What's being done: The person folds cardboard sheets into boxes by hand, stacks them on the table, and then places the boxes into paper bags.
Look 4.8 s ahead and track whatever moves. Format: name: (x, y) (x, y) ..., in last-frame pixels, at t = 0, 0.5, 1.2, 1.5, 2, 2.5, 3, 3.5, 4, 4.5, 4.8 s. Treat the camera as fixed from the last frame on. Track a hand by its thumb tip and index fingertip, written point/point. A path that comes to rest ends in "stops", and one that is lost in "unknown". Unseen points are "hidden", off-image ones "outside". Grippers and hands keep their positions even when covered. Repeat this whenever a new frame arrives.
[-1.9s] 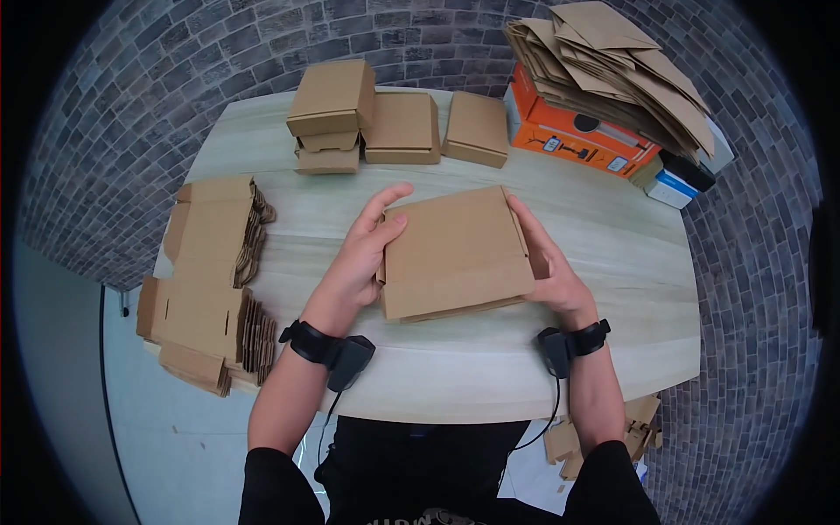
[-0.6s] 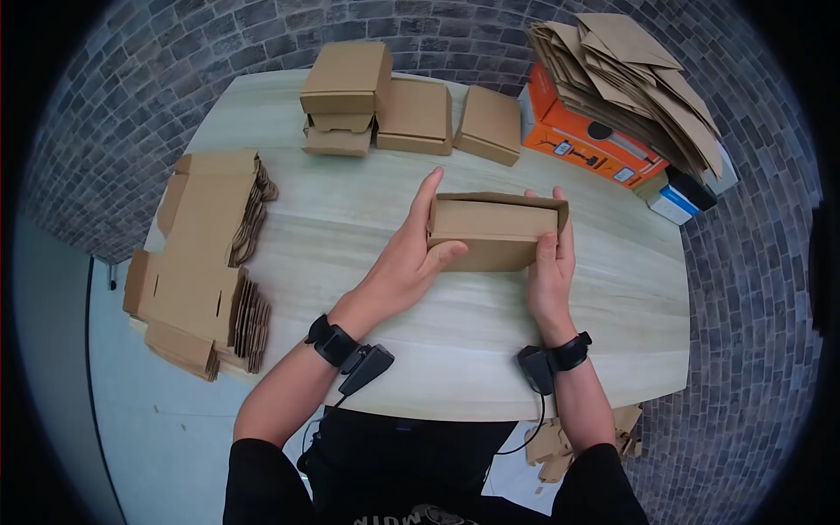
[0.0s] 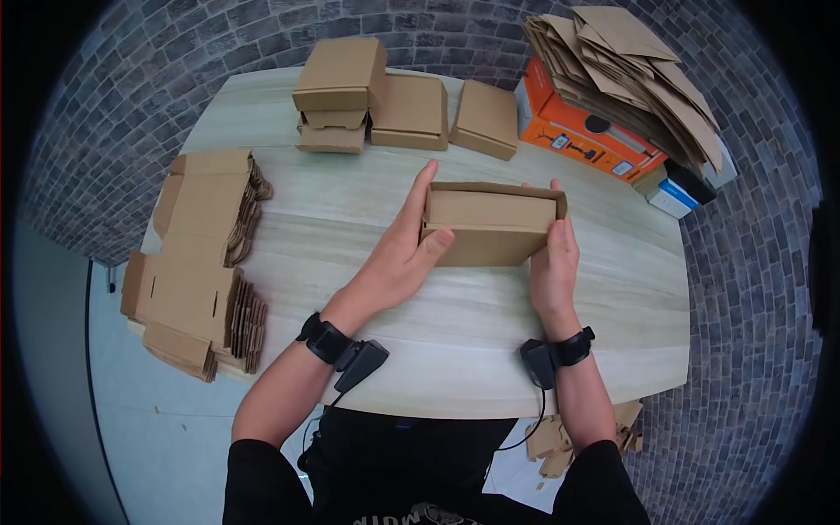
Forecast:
brown cardboard mailer box: (492, 224) (487, 228) (491, 228) (498, 229) (499, 230) (491, 231) (466, 105) (496, 104) stops
left hand: (454, 229)/(429, 166) (448, 228)/(445, 182) (452, 245)/(452, 180) (455, 251)/(460, 183) (457, 253)/(462, 186) (457, 259)/(459, 204) (473, 140)/(462, 91) (505, 144)/(515, 120) (115, 265)/(115, 269) (132, 282)/(133, 285) (149, 284)/(145, 278)
right hand: (561, 216)/(551, 182) (551, 217)/(545, 182) (547, 227)/(557, 182) (550, 231)/(571, 181) (570, 221)/(571, 180) (563, 220)/(547, 192) (564, 209)/(543, 202) (553, 215)/(537, 209) stops

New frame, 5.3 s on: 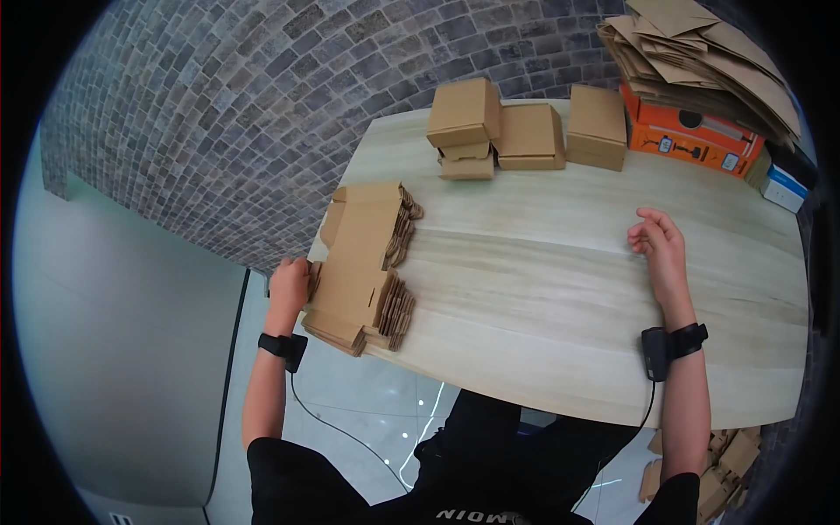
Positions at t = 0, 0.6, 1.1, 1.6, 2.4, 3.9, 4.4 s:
brown cardboard mailer box: (356, 262) (352, 262) (454, 195) (583, 185) (591, 261) (603, 240) (604, 229)
left hand: (306, 273)/(304, 263) (311, 276)/(306, 277) (369, 228)/(370, 162) (533, 229)/(537, 178) (533, 219)/(547, 191) (568, 271)/(559, 196) (561, 230)/(538, 178)
right hand: (648, 219)/(637, 213) (647, 219)/(636, 214) (643, 228)/(625, 215) (629, 242)/(623, 210) (631, 240)/(624, 198) (637, 224)/(622, 203) (640, 219)/(643, 185)

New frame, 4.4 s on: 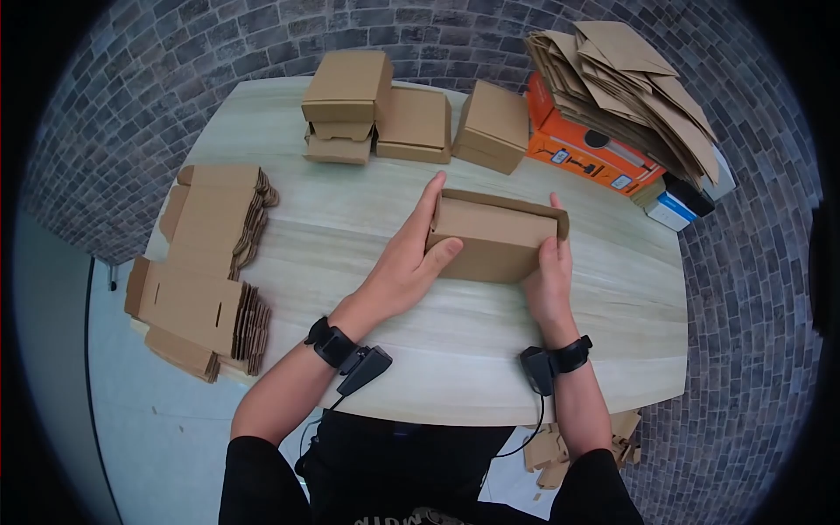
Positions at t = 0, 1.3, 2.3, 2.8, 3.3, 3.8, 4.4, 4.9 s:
brown cardboard mailer box: (496, 236) (488, 237) (428, 56) (420, 105) stops
brown cardboard mailer box: (199, 266) (199, 266) (199, 266) (199, 266) (199, 266) (211, 285) (218, 260) (510, 115)
left hand: (463, 240)/(437, 175) (448, 243)/(458, 209) (438, 84)/(443, 52) (362, 100)/(362, 91) (126, 281)/(127, 283) (140, 288)/(141, 282) (118, 257)/(117, 243) (372, 228)/(360, 142)
right hand: (551, 235)/(548, 197) (556, 240)/(550, 226) (556, 226)/(535, 212) (562, 226)/(539, 213) (557, 223)/(535, 212) (558, 223)/(536, 213) (558, 224)/(539, 215) (568, 236)/(543, 217)

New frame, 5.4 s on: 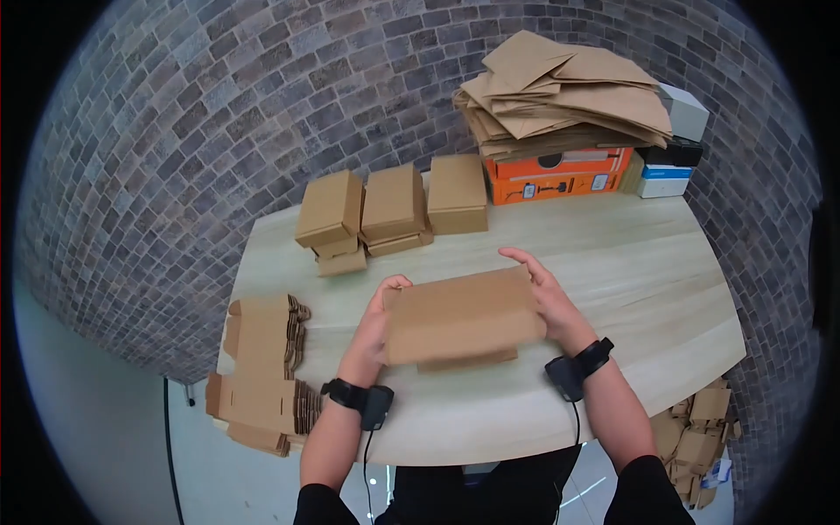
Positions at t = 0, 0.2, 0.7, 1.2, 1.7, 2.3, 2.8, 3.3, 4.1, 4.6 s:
brown cardboard mailer box: (462, 316) (464, 322) (469, 328) (458, 318) (450, 311) (490, 295) (497, 290) (496, 291) (488, 295) (469, 300)
left hand: (409, 318)/(412, 282) (391, 317)/(399, 282) (406, 300)/(417, 279) (406, 297)/(405, 275) (391, 295)/(402, 283) (391, 300)/(417, 275) (402, 303)/(414, 271) (434, 316)/(413, 268) (441, 321)/(415, 267) (432, 321)/(418, 282)
right hand: (515, 288)/(502, 254) (528, 290)/(507, 260) (512, 292)/(494, 260) (500, 285)/(491, 257) (479, 332)/(465, 269) (508, 283)/(493, 256) (511, 301)/(499, 249) (501, 281)/(518, 233) (508, 278)/(519, 230) (486, 301)/(502, 244)

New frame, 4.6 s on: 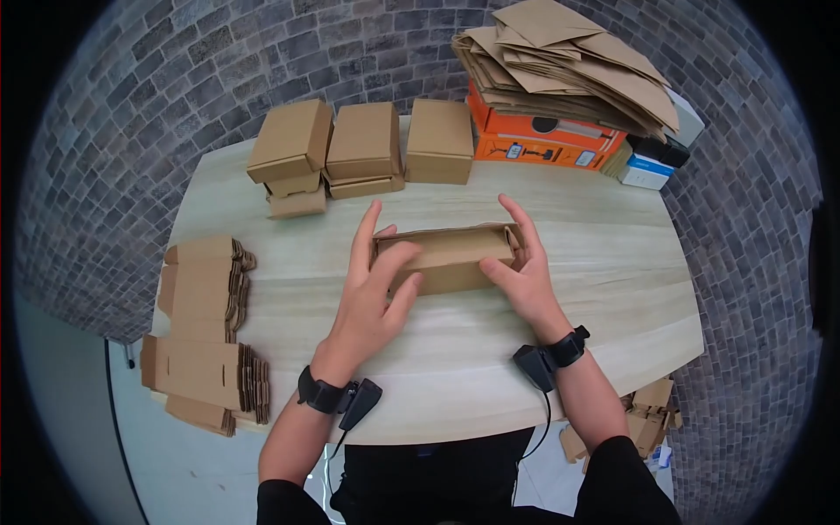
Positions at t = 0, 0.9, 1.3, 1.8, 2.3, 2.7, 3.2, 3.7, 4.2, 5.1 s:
brown cardboard mailer box: (444, 259) (436, 251) (448, 248) (454, 253) (453, 257) (453, 257) (457, 257) (458, 258) (457, 259) (465, 248)
left hand: (413, 280)/(405, 231) (408, 275)/(387, 229) (413, 278)/(394, 225) (417, 273)/(379, 211) (395, 260)/(398, 218) (410, 276)/(407, 232) (412, 279)/(399, 220) (410, 278)/(399, 219) (414, 278)/(407, 231) (413, 287)/(409, 258)
right hand: (480, 262)/(499, 200) (476, 267)/(489, 234) (492, 245)/(520, 193) (500, 241)/(504, 198) (505, 240)/(503, 192) (507, 238)/(496, 195) (526, 224)/(500, 207) (523, 224)/(500, 212) (522, 229)/(505, 216) (541, 216)/(505, 198)

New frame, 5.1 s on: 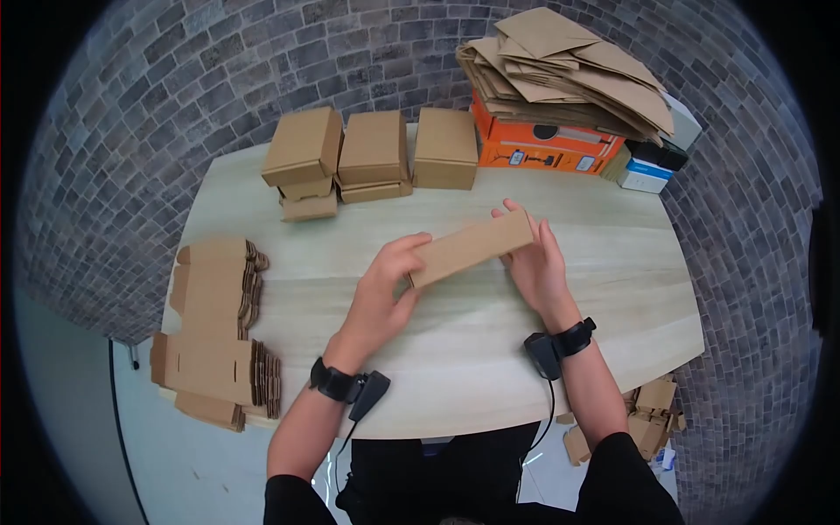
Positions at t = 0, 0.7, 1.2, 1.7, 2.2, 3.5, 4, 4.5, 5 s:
brown cardboard mailer box: (470, 249) (449, 231) (433, 200) (444, 122) stops
brown cardboard mailer box: (207, 332) (207, 332) (207, 332) (207, 332) (207, 332) (190, 324) (411, 224) (439, 239) (454, 300)
left hand: (422, 285)/(419, 256) (451, 286)/(440, 270) (414, 250)/(402, 237) (403, 158)/(395, 163) (135, 330)/(135, 330) (134, 341)/(128, 323) (347, 268)/(351, 219) (392, 282)/(398, 239) (389, 284)/(399, 252)
right hand: (541, 219)/(508, 202) (487, 264)/(498, 206) (478, 262)/(484, 216) (497, 238)/(469, 238) (497, 237)/(466, 242) (494, 242)/(469, 244) (518, 233)/(487, 225) (487, 271)/(473, 238) (499, 268)/(474, 238)

